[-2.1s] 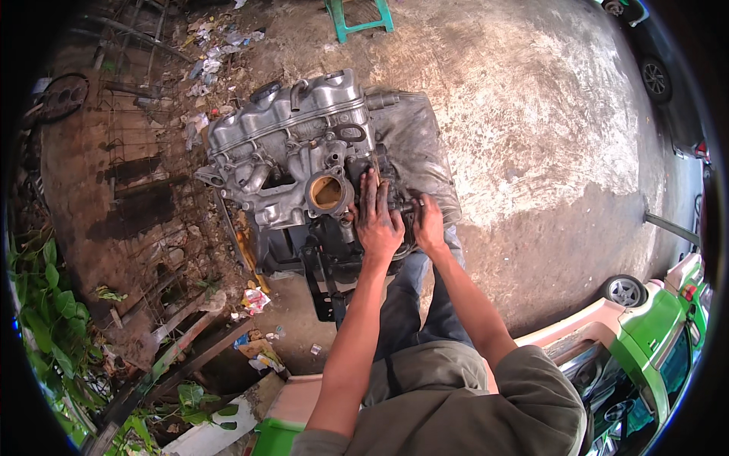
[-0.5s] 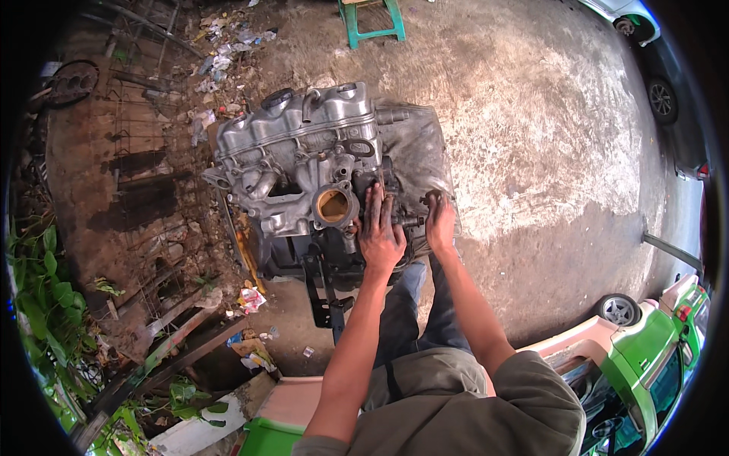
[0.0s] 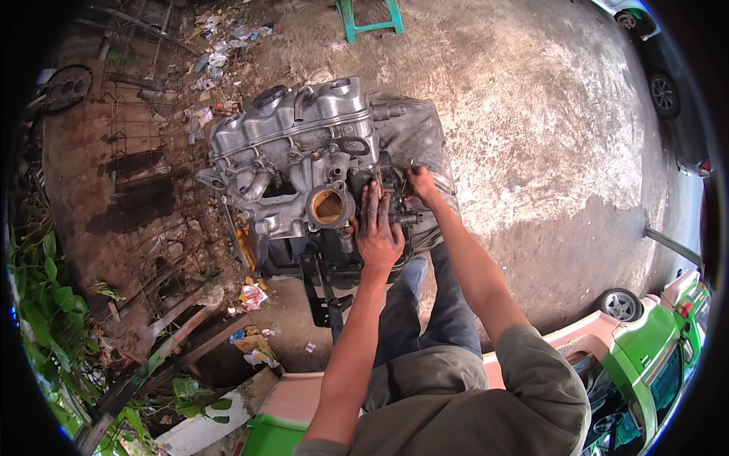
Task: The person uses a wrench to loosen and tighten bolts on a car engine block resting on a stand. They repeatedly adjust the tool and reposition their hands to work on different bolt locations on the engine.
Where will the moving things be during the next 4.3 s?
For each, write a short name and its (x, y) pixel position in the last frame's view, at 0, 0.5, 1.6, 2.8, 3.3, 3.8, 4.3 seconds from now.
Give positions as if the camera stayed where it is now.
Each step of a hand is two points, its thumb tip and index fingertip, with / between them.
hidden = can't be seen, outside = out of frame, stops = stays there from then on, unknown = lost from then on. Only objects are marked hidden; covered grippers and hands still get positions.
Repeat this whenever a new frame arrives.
metal wrench: (408, 179) (404, 181) (403, 174) (408, 181) (404, 176) (412, 206) (425, 198)
right hand: (404, 167)/(405, 177) (401, 178)/(404, 177) (398, 170)/(403, 174) (404, 170)/(410, 172) (398, 173)/(402, 174) (411, 213)/(414, 205) (428, 191)/(435, 188)

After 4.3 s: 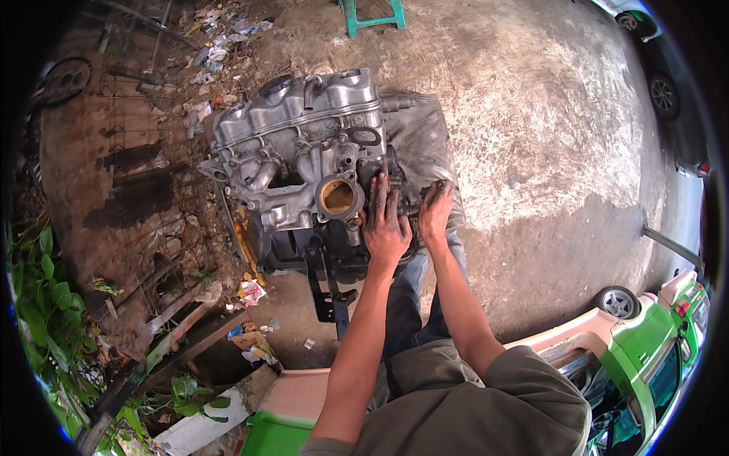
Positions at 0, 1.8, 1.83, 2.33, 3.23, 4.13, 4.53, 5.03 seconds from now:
metal wrench: (429, 192) (421, 202) (425, 198) (413, 176) (420, 204) (409, 176) (412, 204) (420, 183)
right hand: (433, 185)/(439, 182) (422, 205)/(425, 197) (424, 201)/(427, 195) (409, 166)/(412, 171) (418, 204)/(423, 199) (401, 165)/(401, 172) (414, 207)/(416, 198) (423, 170)/(423, 178)

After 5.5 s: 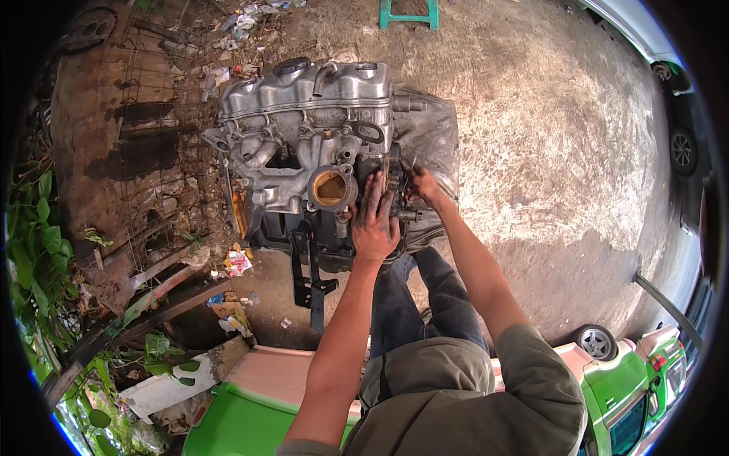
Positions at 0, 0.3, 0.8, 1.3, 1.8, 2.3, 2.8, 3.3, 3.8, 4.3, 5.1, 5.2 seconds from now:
metal wrench: (410, 176) (407, 179) (413, 176) (409, 170) (414, 207) (429, 182) (416, 186) (424, 185) (433, 176) (415, 174) stops
right hand: (407, 170)/(405, 169) (402, 175)/(403, 182) (408, 170)/(405, 175) (402, 169)/(405, 174) (414, 204)/(416, 203) (428, 184)/(430, 189) (413, 190)/(412, 184) (414, 189)/(410, 189) (421, 178)/(416, 179) (410, 174)/(408, 172) (408, 174)/(410, 171) (410, 180)/(414, 174)

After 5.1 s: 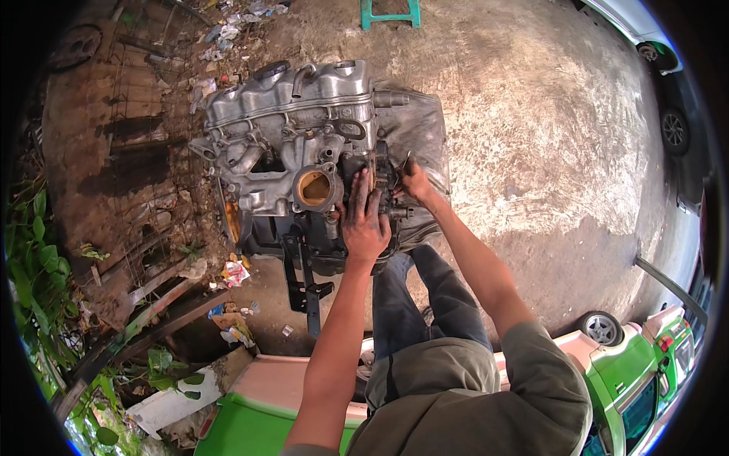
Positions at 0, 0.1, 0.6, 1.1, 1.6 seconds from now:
metal wrench: (406, 168) (403, 169) (421, 179) (404, 169) (398, 205)
right hand: (397, 171)/(400, 169) (399, 177)/(403, 171) (419, 175)/(423, 175) (397, 170)/(395, 168) (399, 210)/(401, 192)

